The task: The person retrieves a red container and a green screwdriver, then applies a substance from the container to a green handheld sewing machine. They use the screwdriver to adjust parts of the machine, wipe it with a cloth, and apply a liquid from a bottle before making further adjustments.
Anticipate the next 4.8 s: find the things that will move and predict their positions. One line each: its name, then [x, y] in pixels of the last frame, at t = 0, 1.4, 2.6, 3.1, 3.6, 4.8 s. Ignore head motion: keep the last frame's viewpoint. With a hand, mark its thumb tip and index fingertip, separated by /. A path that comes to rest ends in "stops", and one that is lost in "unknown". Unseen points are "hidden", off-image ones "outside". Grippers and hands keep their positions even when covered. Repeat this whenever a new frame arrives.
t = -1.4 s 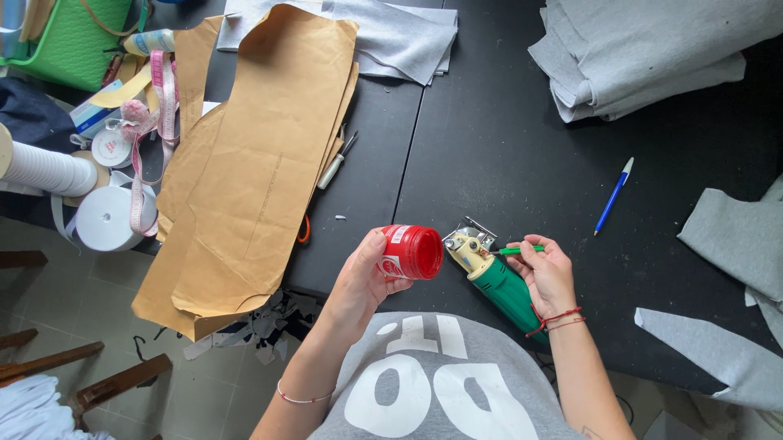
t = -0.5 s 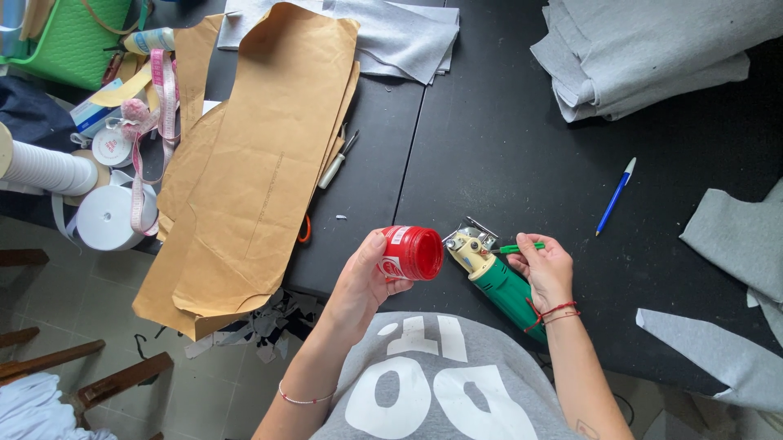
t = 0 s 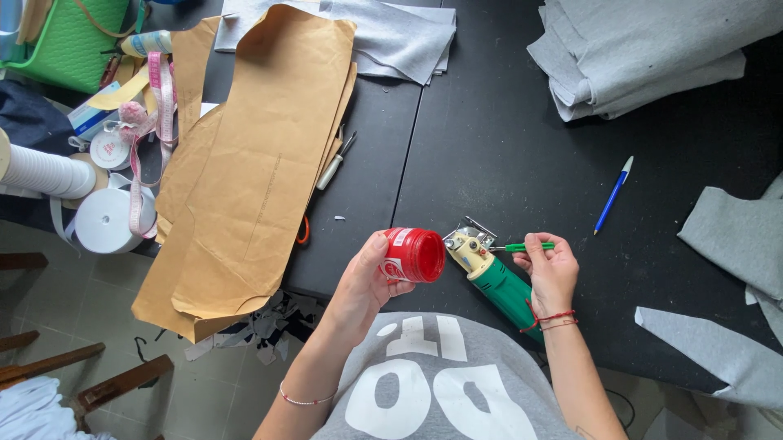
green-handled seam ripper: [522, 247] [485, 281] [526, 251] [517, 260] stops
left hand: [382, 238]/[409, 235] [399, 251]/[415, 233] [376, 243]/[394, 219] [380, 244]/[394, 223] stops
right hand: [531, 235]/[536, 236] [502, 297]/[508, 283] [541, 253]/[535, 246] [530, 264]/[526, 256] [530, 266]/[527, 259] [529, 259]/[526, 252]

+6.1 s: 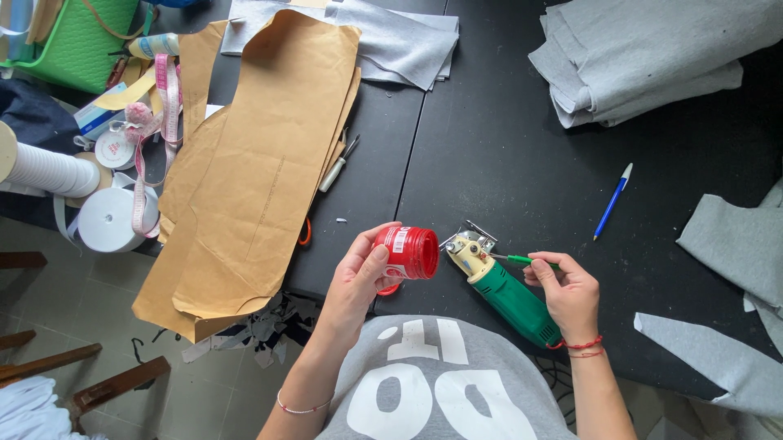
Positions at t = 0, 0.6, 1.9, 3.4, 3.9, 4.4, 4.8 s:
red plastic jar: [407, 252] [405, 270] [336, 256] stops
green-handled seam ripper: [521, 259] [554, 282] [575, 283] [635, 293] [635, 324] [608, 305] [607, 299]
green and cream electric fabric cutter: [500, 287] [500, 287] [500, 287] [520, 298] [515, 300] [508, 295] [507, 292]
left hand: [383, 247]/[394, 227] [409, 307]/[400, 247] [359, 305]/[348, 290] [521, 317]/[520, 284] [520, 336]/[515, 302] [512, 332]/[510, 295] [510, 327]/[507, 288]
right hand: [535, 261]/[530, 256] [578, 281]/[567, 271] [585, 285]/[586, 276] [659, 297]/[646, 284] [659, 323]/[640, 318] [619, 311]/[616, 297] [618, 306]/[615, 292]

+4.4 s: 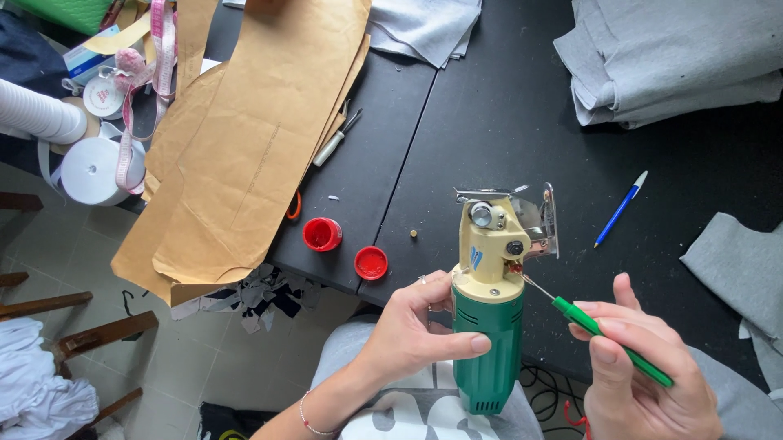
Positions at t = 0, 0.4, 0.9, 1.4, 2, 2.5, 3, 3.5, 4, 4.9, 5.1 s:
green-handled seam ripper: [593, 328] [594, 321] [595, 316] [590, 308] [592, 303] [589, 300] [585, 293] [582, 293] [600, 289] [605, 285] [576, 280]
green and cream electric fabric cutter: [489, 301] [488, 298] [486, 296] [488, 295] [486, 292] [485, 289] [486, 288] [485, 288] [483, 283] [472, 260] [468, 263]
left hand: [486, 342]/[491, 300] [485, 337]/[489, 293] [484, 334]/[488, 290] [487, 334]/[490, 287] [485, 330]/[489, 290] [484, 325]/[486, 289] [486, 326]/[488, 283] [484, 325]/[487, 283] [484, 312]/[488, 272] [471, 264]/[468, 241] [467, 269]/[450, 246]
right hand: [605, 336]/[604, 319] [604, 330]/[604, 314] [607, 325]/[608, 310] [600, 313]/[606, 299] [601, 309]/[608, 293] [604, 305]/[605, 290] [596, 296]/[602, 284] [594, 295]/[599, 285] [628, 297]/[621, 290] [616, 297]/[617, 287] [589, 293]/[591, 282]

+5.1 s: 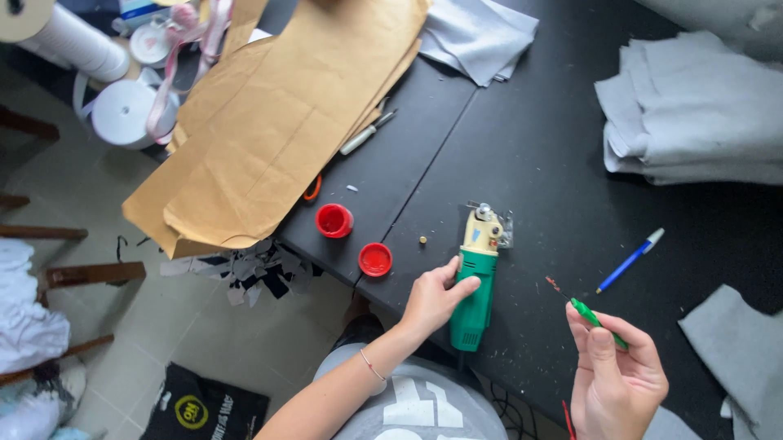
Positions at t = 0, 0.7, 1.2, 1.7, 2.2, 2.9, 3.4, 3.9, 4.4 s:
green-handled seam ripper: [585, 313] [249, 317] [145, 286] [201, 252] [209, 245] [30, 289] outside outside outside
light grey fabric scrap: hidden hidden hidden [249, 261] [222, 246] outside outside outside outside
left hand: [475, 282]/[461, 257] [251, 345]/[260, 342] [200, 322]/[205, 321] [243, 268]/[247, 264] [223, 252]/[222, 247] outside outside outside outside
right hand: [595, 328]/[599, 319] [272, 320]/[271, 308] [156, 287]/[169, 286] [211, 255]/[215, 253] [218, 248]/[224, 247] [40, 294]/[49, 286] outside outside outside

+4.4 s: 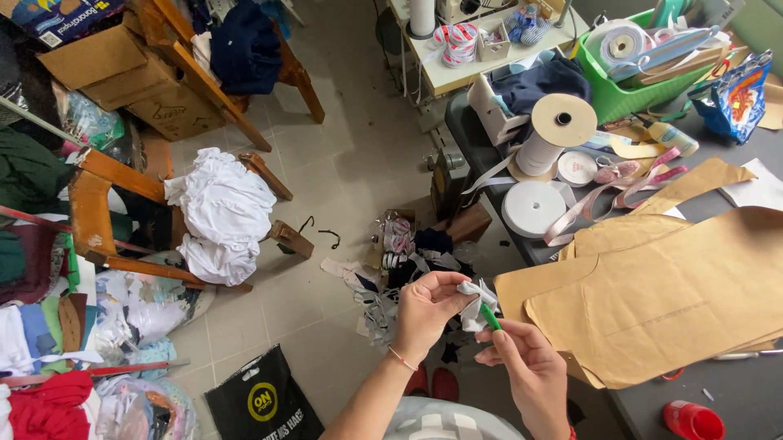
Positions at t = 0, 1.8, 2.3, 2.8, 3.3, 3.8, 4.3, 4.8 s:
green-handled seam ripper: [491, 318] [435, 82] [440, 73] [440, 73] [440, 73] hidden hidden hidden
right hand: [501, 335]/[492, 326] [444, 83]/[448, 88] [404, 111]/[410, 103] [464, 421]/[470, 408] outside outside outside outside

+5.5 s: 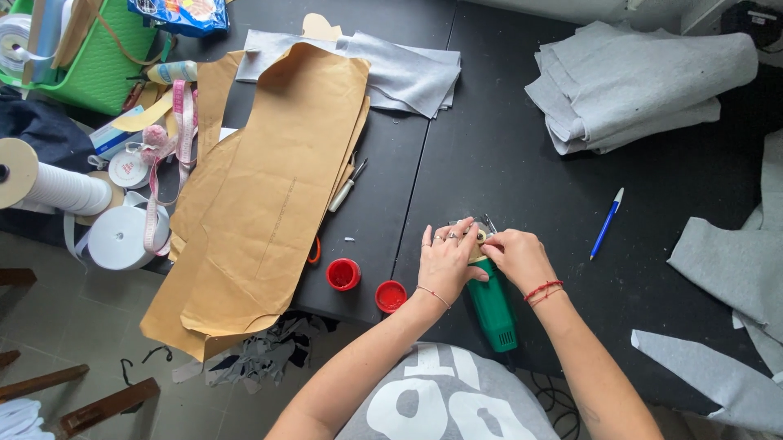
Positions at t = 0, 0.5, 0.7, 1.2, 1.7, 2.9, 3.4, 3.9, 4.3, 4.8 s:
left hand: [489, 277]/[476, 225] [487, 280]/[468, 213] [487, 281]/[465, 210] stops

